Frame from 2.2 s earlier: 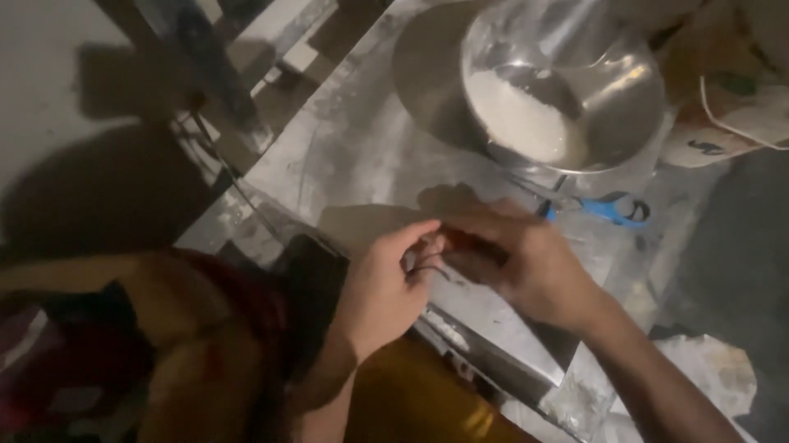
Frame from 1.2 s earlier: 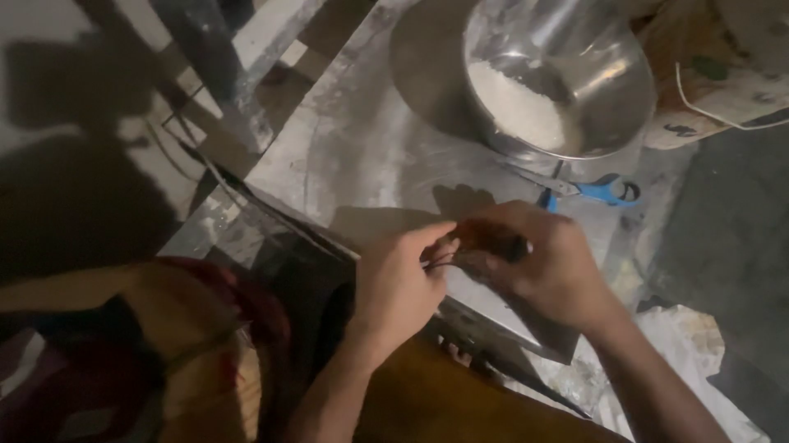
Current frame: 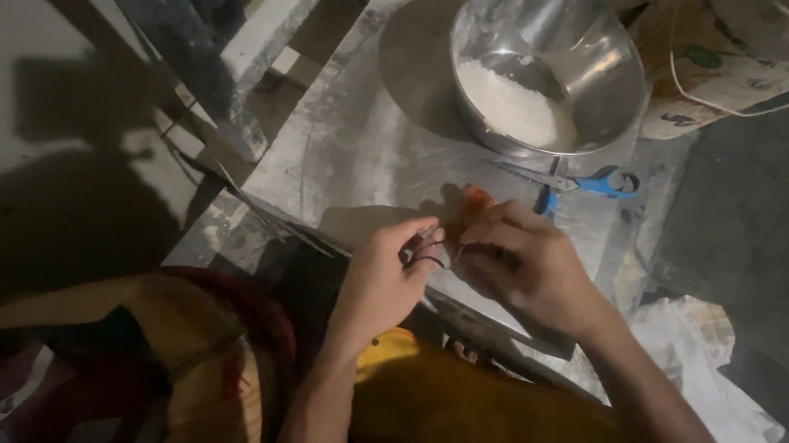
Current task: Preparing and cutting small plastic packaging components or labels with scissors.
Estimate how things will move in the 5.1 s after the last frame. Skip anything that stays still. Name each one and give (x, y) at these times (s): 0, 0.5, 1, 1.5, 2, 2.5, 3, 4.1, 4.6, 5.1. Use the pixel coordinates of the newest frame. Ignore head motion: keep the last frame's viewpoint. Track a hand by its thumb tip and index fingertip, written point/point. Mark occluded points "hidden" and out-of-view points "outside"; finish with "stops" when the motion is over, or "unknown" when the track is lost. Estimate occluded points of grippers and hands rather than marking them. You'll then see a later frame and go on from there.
blue-handled scissors: (565, 183) (565, 183) (565, 183) (565, 183) (565, 183) (565, 183) (565, 183) (584, 252) (547, 333) (548, 330)
thin black electrical wire: (424, 252) (428, 255) (435, 276) (420, 291) (419, 287) (423, 294) (414, 306) (402, 275) (393, 290) (396, 294)
small metal plug pin: (457, 252) (458, 249) (477, 259) (469, 295) (469, 295) (470, 300) (472, 295) (440, 266) (434, 279) (434, 288)
left hand: (431, 259)/(436, 220) (434, 255)/(442, 225) (453, 274)/(468, 239) (447, 289)/(456, 276) (451, 284)/(457, 282) (455, 287)/(454, 288) (463, 300)/(467, 285) (436, 273)/(448, 267) (428, 282)/(443, 280) (433, 287)/(448, 286)
right hand: (471, 262)/(464, 235) (476, 250)/(474, 237) (494, 272)/(493, 258) (481, 314)/(481, 292) (486, 310)/(485, 300) (491, 302)/(484, 305) (488, 310)/(482, 304) (580, 265)/(571, 233) (524, 323)/(528, 321) (515, 323)/(521, 326)

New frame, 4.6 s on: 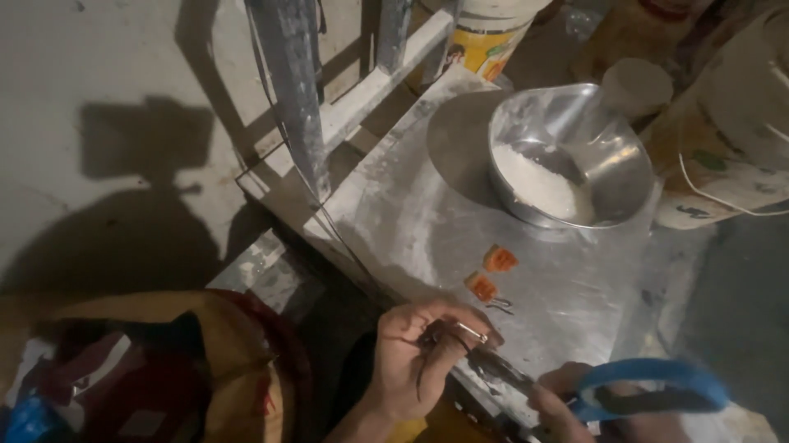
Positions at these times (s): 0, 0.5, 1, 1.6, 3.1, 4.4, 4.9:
blue-handled scissors: (571, 401) (571, 399) (567, 416) (564, 421) (555, 431) (550, 437) (548, 434)
thin black electrical wire: (435, 338) (438, 342) (444, 351) (444, 350) (448, 369) (449, 367) (438, 362)
left hand: (466, 334)/(479, 333) (470, 339)/(484, 338) (472, 343)/(485, 341) (476, 357)/(483, 360) (482, 355)/(482, 344) (479, 348)/(485, 350) (475, 371)/(483, 365)
right hand: (547, 392)/(551, 391) (539, 393)/(544, 397) (529, 396)/(538, 399) (523, 405)/(528, 402) (517, 400)/(520, 392) (516, 415)/(525, 409) (516, 410)/(537, 411)

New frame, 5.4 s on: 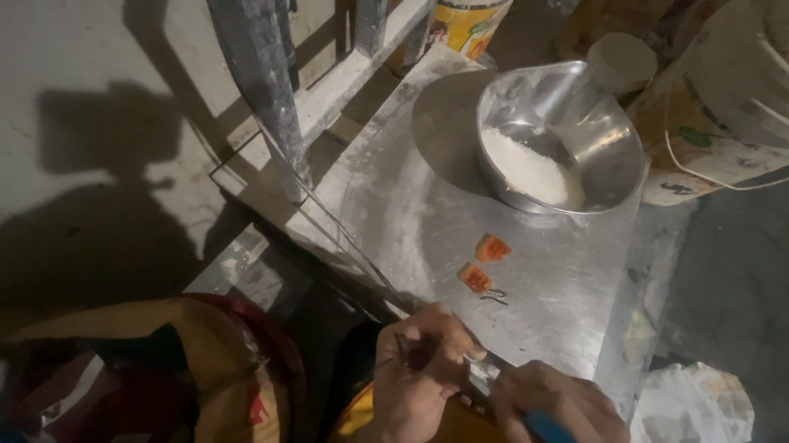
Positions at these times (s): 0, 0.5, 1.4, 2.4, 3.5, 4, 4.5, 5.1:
blue-handled scissors: (528, 412) (534, 415) (566, 329) (556, 279) stops
thin black electrical wire: (412, 352) (415, 346) (406, 331) (426, 321) (438, 336) stops
left hand: (455, 345)/(459, 356) (463, 345)/(465, 348) (451, 351)/(458, 352) (453, 319)/(458, 313) (461, 334)/(464, 322) stops
right hand: (494, 394)/(513, 391) (510, 384)/(519, 383) (526, 377)/(519, 377) (514, 337)/(509, 310) (482, 350)/(479, 344) (481, 352)/(477, 347) (490, 355)/(485, 342) (490, 359)/(492, 348)

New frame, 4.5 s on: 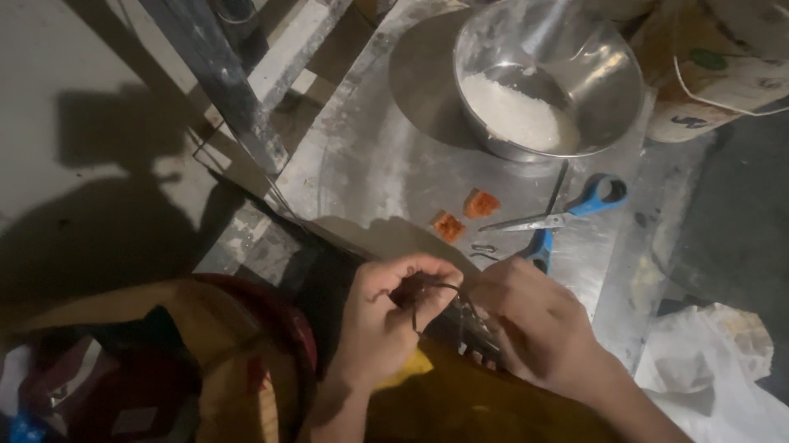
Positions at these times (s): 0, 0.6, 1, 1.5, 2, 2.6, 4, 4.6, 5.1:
thin black electrical wire: (429, 288) (429, 287) (436, 289) (441, 287) (441, 282) (427, 260) (442, 284) (421, 306) (425, 309)
small metal plug pin: (467, 290) (469, 289) (470, 288) (472, 286) (471, 282) hidden (572, 269) (568, 276) (551, 286)
left hand: (449, 292)/(455, 277) (451, 289)/(457, 275) (457, 286)/(461, 276) (461, 283)/(465, 276) (456, 281)/(462, 272) (443, 261)/(445, 249) (496, 351)/(496, 271) (479, 298)/(482, 287) (487, 292)/(486, 270)
right hand: (484, 306)/(477, 294) (483, 310)/(485, 299) (479, 302)/(473, 301) (481, 302)/(478, 296) (482, 296)/(477, 290) (476, 310)/(478, 308) (563, 287)/(556, 273) (563, 288)/(555, 280) (539, 297)/(534, 286)

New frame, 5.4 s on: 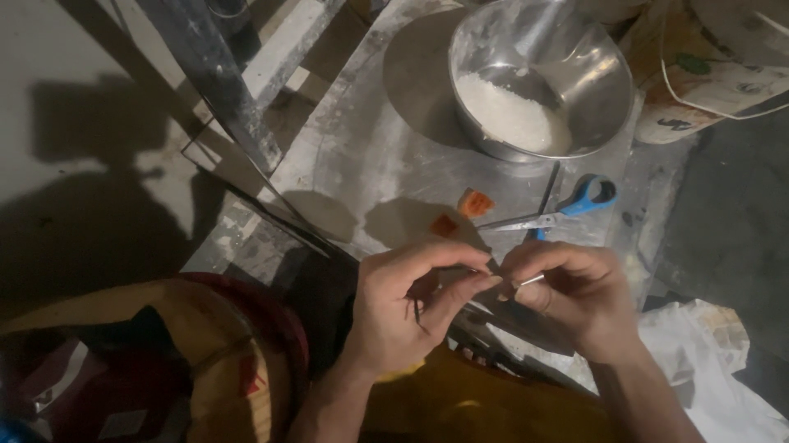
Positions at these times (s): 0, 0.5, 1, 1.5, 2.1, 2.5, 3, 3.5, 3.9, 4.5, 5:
blue-handled scissors: (549, 220) (549, 220) (549, 220) (549, 220) (571, 237) (589, 262) (524, 323) (507, 313) (505, 320) (591, 262) (550, 223)
thin black electrical wire: (422, 298) (419, 302) (426, 262) (432, 257) (433, 260) (432, 261) (445, 274) (445, 277) (445, 274) (434, 262) (426, 268)
small metal plug pin: (531, 281) (532, 275) (527, 212) (523, 167) stops
left hand: (485, 279)/(481, 256) (476, 269)/(477, 248) (457, 241)/(457, 231) (465, 243)/(460, 236) (467, 244)/(460, 239) (470, 243)/(461, 241) (479, 265)/(478, 262) (477, 271)/(474, 267) (476, 265)/(472, 261) (469, 251)/(464, 243) (456, 245)/(452, 236)
right hand: (520, 293)/(517, 278) (517, 287)/(516, 274) (517, 230)/(518, 215) (552, 258)/(569, 200) (579, 312)/(598, 229) (610, 329)/(630, 289) (516, 404)/(536, 330) (488, 380)/(502, 316) (495, 382)/(498, 330) (585, 301)/(615, 287) (528, 189)/(542, 178)

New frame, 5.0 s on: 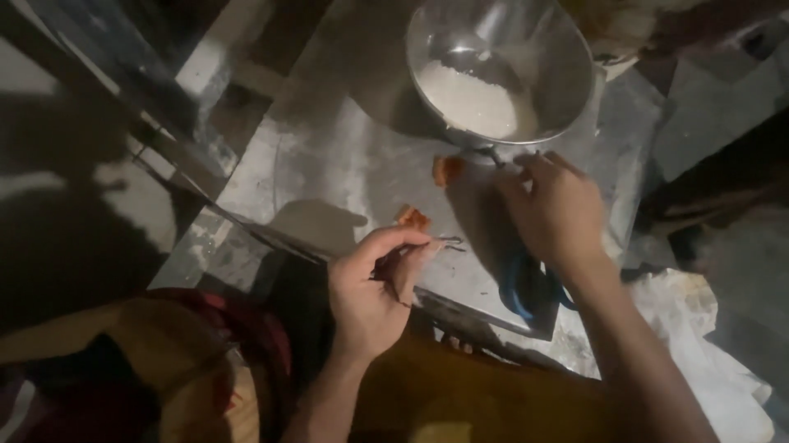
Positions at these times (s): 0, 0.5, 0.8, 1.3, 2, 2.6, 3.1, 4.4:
thin black electrical wire: (397, 273) (389, 281) (394, 286) (397, 294) (399, 294) (404, 301) stops
small metal plug pin: (497, 159) (494, 210) (491, 245) (476, 258) (474, 263) (476, 265) (479, 266) (464, 268)
left hand: (427, 247)/(423, 236) (427, 252)/(430, 244) (438, 262)/(440, 255) (445, 273)/(444, 266) (445, 269)/(447, 256) (442, 266)/(443, 254) (451, 264)/(451, 254) (449, 265)/(450, 254)
right hand: (502, 178)/(517, 164) (497, 202)/(499, 200) (502, 254)/(501, 244) (500, 266)/(482, 242) (490, 257)/(479, 246) (494, 263)/(489, 249) (494, 270)/(491, 259) (479, 269)/(479, 261)

